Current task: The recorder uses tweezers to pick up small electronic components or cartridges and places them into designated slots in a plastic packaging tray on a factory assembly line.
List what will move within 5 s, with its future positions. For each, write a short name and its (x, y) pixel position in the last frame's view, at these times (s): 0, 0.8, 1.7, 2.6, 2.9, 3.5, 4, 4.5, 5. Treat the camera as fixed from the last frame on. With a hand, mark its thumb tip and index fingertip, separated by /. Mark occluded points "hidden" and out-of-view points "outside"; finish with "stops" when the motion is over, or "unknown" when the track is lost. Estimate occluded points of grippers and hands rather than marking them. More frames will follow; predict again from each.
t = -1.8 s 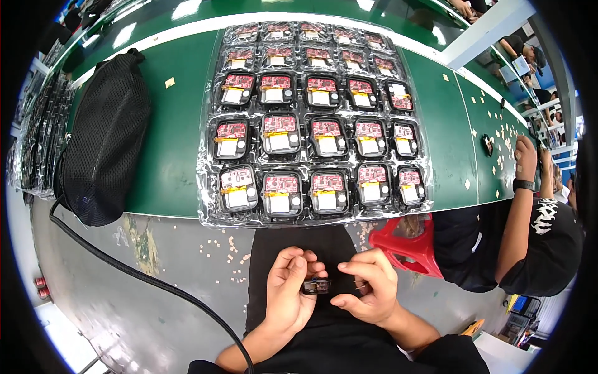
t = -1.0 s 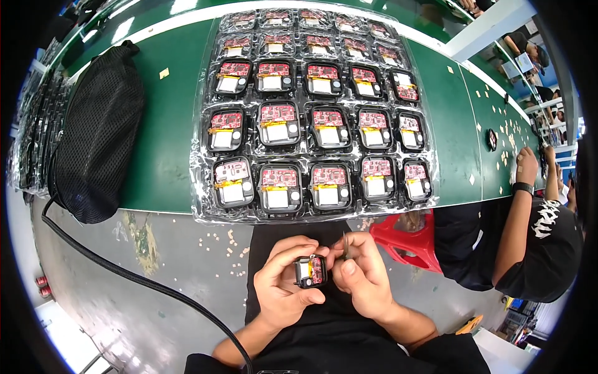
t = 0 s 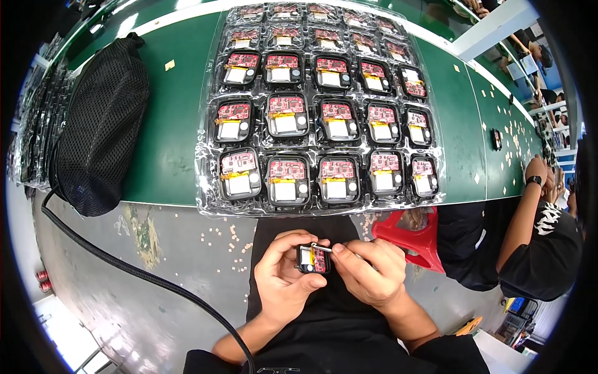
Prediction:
metal tweezers: (325, 249) (326, 250) (328, 251) (331, 251) (333, 253) (331, 255) (484, 205) (493, 157) (492, 158)
black module with red circuit board: (313, 259) (314, 260) (316, 261) (318, 261) (318, 263) (320, 267) (297, 288) (251, 53) (239, 41)
left hand: (324, 286)/(307, 235) (329, 285)/(312, 237) (330, 285)/(314, 235) (334, 285)/(316, 235) (333, 286)/(315, 234) (337, 288)/(316, 239) (319, 335)/(274, 260) (274, 74)/(238, 60) (261, 39)/(240, 29)
right hand: (340, 255)/(338, 249) (340, 255)/(338, 248) (337, 256)/(342, 248) (340, 254)/(343, 249) (341, 256)/(345, 249) (338, 260)/(342, 253) (475, 198)/(486, 187) (491, 149)/(493, 149) (485, 146)/(490, 151)

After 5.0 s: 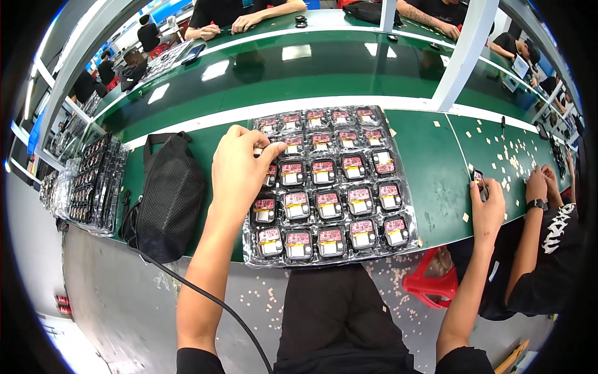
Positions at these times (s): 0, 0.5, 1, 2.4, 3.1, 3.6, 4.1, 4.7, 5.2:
metal tweezers: (485, 192) (484, 212) (383, 312) (345, 301) (342, 301) (338, 298) (340, 298) (339, 298) (411, 268)
black module with red circuit board: (477, 178) (470, 188) (338, 295) (317, 310) (322, 310) (322, 308) (324, 307) (324, 308) (303, 308)
left hand: (277, 148)/(261, 140) (287, 172)/(277, 143) (334, 320)/(325, 264) (325, 334)/(312, 290) (333, 333)/(317, 289) (334, 328)/(319, 288) (334, 327)/(320, 286) (335, 326)/(321, 287) (318, 326)/(296, 286)
right hand: (476, 183)/(483, 185) (468, 202)/(475, 196) (334, 319)/(360, 293) (349, 302)/(344, 285) (347, 305)/(348, 295) (347, 301)/(344, 293) (348, 300)/(347, 292) (348, 299)/(347, 294) (406, 267)/(412, 257)

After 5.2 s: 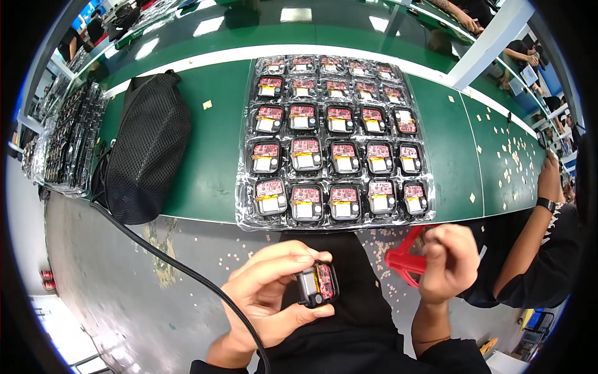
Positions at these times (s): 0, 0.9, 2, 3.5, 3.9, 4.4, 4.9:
metal tweezers: (430, 241) (439, 172) (398, 300) (365, 267) (369, 267) (363, 269) (454, 161)
black module with red circuit board: (318, 284) (307, 84) stops
black module with red circuit board: hidden (478, 148) (369, 281) (349, 278) (353, 277) (351, 283) (273, 119)
left hand: (331, 306)/(311, 256) (326, 100)/(308, 79) (373, 303)/(371, 249) (351, 297)/(349, 250) (355, 298)/(350, 249) (353, 303)/(350, 255) (285, 140)/(262, 88)
right hand: (424, 240)/(432, 229) (440, 177)/(440, 172) (359, 312)/(397, 274) (364, 268)/(372, 261) (367, 266)/(376, 261) (366, 271)/(376, 264) (454, 170)/(453, 166)

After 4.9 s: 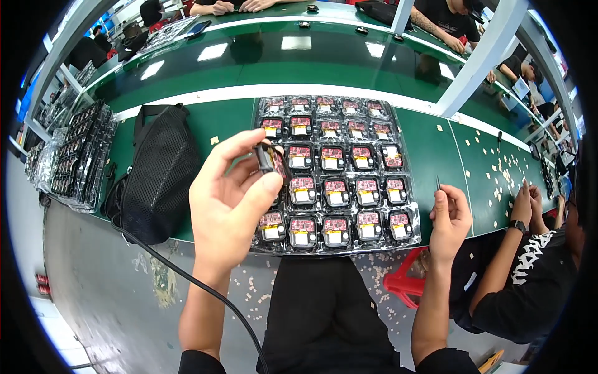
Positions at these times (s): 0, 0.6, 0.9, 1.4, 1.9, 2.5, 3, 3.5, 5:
metal tweezers: (439, 187) (373, 257) (375, 267) (359, 275) (357, 275) (355, 277) (354, 277) stops
black module with red circuit board: (271, 161) (352, 258) (346, 269) (344, 284) (345, 285) (342, 286) stops
left hand: (280, 181)/(261, 134) (347, 295)/(333, 228) (341, 306)/(327, 247) (344, 313)/(338, 265) (344, 309)/(336, 263) (339, 308)/(336, 263) stops
right hand: (439, 195)/(439, 192) (375, 262)/(386, 250) (368, 272)/(379, 259) (359, 279)/(367, 269) stops

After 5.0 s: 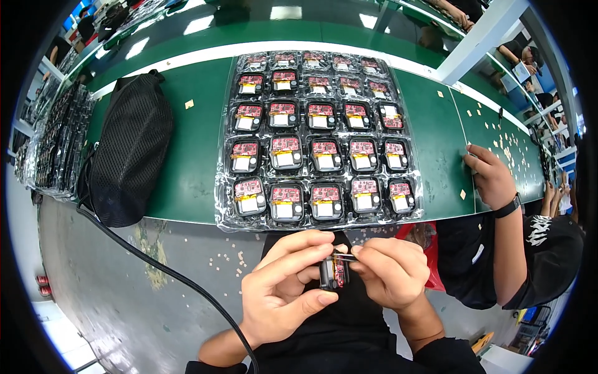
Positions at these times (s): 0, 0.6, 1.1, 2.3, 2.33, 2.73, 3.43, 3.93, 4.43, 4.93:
metal tweezers: (348, 257) (431, 180) (433, 180) (386, 297) (381, 294) (356, 267) (345, 264) (342, 265) stops
black module with red circuit board: (334, 272) (269, 79) (259, 62) stops
black module with red circuit board: hidden (482, 172) (482, 172) (346, 284) (342, 285) (326, 280) (318, 277) (322, 277) stops
left hand: (335, 293)/(329, 241) (273, 98)/(255, 74) (275, 70)/(263, 59) (357, 318)/(351, 246) (353, 316)/(348, 248) (347, 308)/(333, 255) (325, 322)/(316, 245) unknown
right hand: (352, 258)/(363, 248) (430, 186)/(432, 177) (434, 187)/(434, 179) (347, 313)/(373, 275) (344, 313)/(368, 275) (354, 275)/(351, 254) (355, 266)/(353, 258) (352, 267)/(350, 259) (349, 268)/(351, 258) (354, 266)/(350, 255)

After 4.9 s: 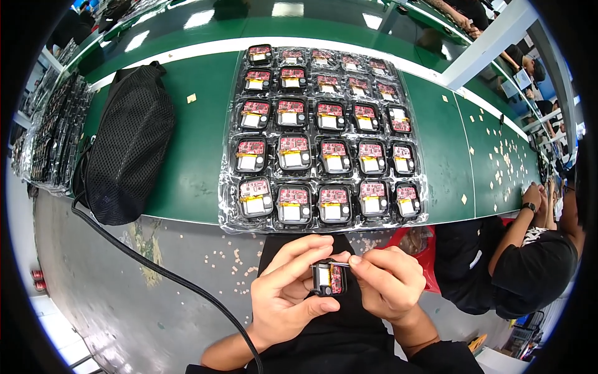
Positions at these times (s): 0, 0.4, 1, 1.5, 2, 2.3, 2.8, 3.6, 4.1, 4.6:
metal tweezers: (342, 265) (345, 269) (446, 165) (445, 164) (445, 163) (442, 162) (445, 162) (409, 122) (367, 117) (330, 63)
black module with red circuit board: (329, 278) (324, 286) (288, 78) (293, 56) hidden hidden hidden (292, 56) stops
black module with red circuit board: (399, 120) (399, 120) (399, 120) (399, 120) (399, 120) (399, 120) (399, 120) (393, 115) (374, 122) (324, 56)
left hand: (339, 306)/(330, 246) (337, 324)/(321, 256) (291, 93)/(269, 77) (303, 61)/(283, 60) (262, 73)/(287, 54) (280, 73)/(285, 59) (275, 55)/(290, 38) (209, 54)/(224, 33) (213, 57)/(228, 36) (213, 58)/(226, 37)
right hand: (355, 269)/(353, 258) (367, 268)/(361, 259) (448, 171)/(444, 160) (445, 171)/(444, 160) (445, 171)/(442, 161) (444, 170)/(441, 160) (447, 170)/(444, 162) (397, 132)/(395, 103) (379, 136)/(364, 107) (332, 71)/(323, 50)

